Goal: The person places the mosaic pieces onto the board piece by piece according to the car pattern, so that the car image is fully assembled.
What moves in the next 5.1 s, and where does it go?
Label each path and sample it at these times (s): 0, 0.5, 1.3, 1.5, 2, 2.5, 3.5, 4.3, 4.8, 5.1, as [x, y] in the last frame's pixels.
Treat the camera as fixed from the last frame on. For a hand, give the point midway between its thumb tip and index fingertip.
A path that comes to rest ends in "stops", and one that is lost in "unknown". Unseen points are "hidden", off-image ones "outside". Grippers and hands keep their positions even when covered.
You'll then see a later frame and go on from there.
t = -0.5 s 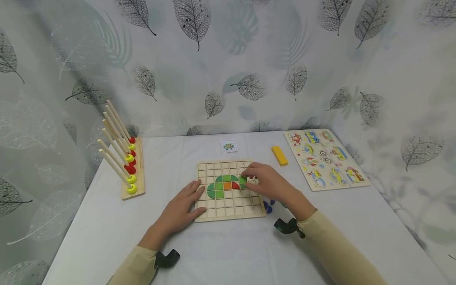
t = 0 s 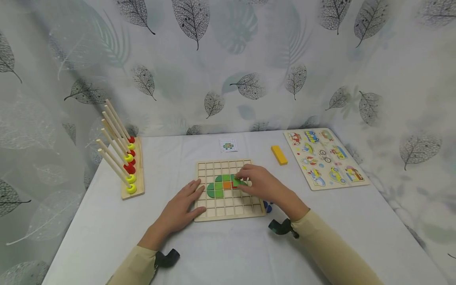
light green square tile: [237, 183] [233, 186] [228, 193] stops
right hand: [238, 185] [234, 188] [230, 194] [229, 194] [229, 194] [230, 193] [257, 181] [276, 182] [282, 186] [284, 190]

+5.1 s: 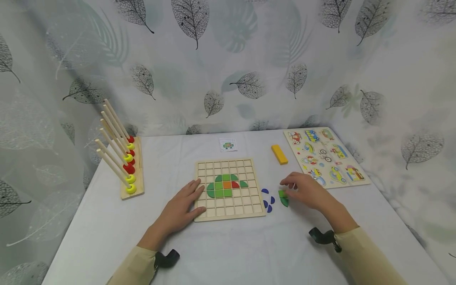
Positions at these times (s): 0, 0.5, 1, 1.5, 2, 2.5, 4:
light green square tile: [283, 193] [283, 193] [282, 191] [281, 190] [276, 186] [268, 184] [245, 186]
right hand: [284, 190] [285, 193] [284, 193] [283, 192] [278, 187] [270, 186] [247, 189]

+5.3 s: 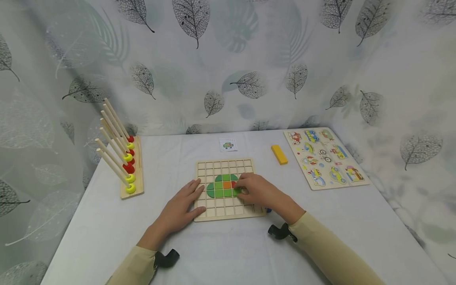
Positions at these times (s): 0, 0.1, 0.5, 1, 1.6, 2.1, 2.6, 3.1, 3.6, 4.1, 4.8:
dark green quarter-circle tile: [284, 202] [284, 202] [284, 202] [284, 202] [284, 202] [284, 202] [285, 203] [282, 198] [280, 195] [277, 189] [264, 187]
right hand: [238, 194] [238, 194] [238, 194] [242, 190] [267, 181] [279, 188] [287, 203] [285, 201] [281, 199] [277, 193] [265, 190]

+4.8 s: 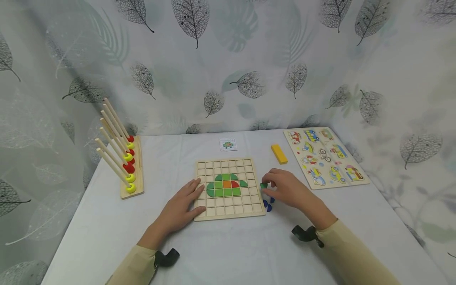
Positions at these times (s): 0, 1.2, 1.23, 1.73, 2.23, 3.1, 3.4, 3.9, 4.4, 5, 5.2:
dark green quarter-circle tile: [264, 186] [248, 189] [248, 189] [246, 191] stops
right hand: [264, 190] [248, 193] [248, 193] [247, 194] [247, 193] [246, 191] [246, 191] [255, 185] [266, 183] [267, 191] [266, 192]

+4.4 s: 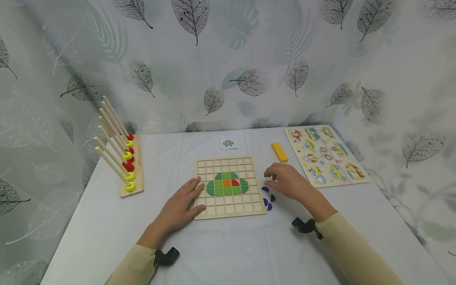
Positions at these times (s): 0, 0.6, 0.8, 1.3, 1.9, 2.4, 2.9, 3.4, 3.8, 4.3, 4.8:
blue semicircle tile: [265, 188] [264, 188] [264, 187] [264, 188] [263, 183] [258, 184] [254, 185] [250, 186] [246, 188] [243, 190] [239, 194]
right hand: [267, 182] [267, 190] [267, 190] [266, 190] [265, 186] [259, 186] [255, 188] [251, 189] [248, 191] [244, 194] [240, 197]

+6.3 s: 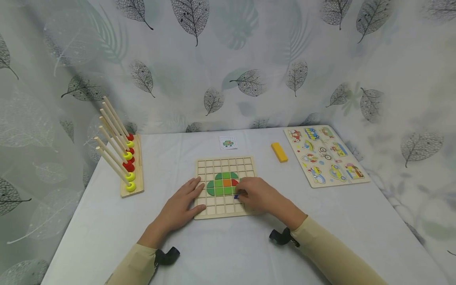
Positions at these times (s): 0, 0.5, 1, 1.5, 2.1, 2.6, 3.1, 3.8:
blue semicircle tile: [272, 198] [272, 198] [272, 198] [272, 198] [272, 198] [272, 198] [272, 195] [262, 191]
right hand: [239, 197] [258, 181] [271, 182] [276, 189] [274, 199] [273, 202] [274, 199] [263, 196]

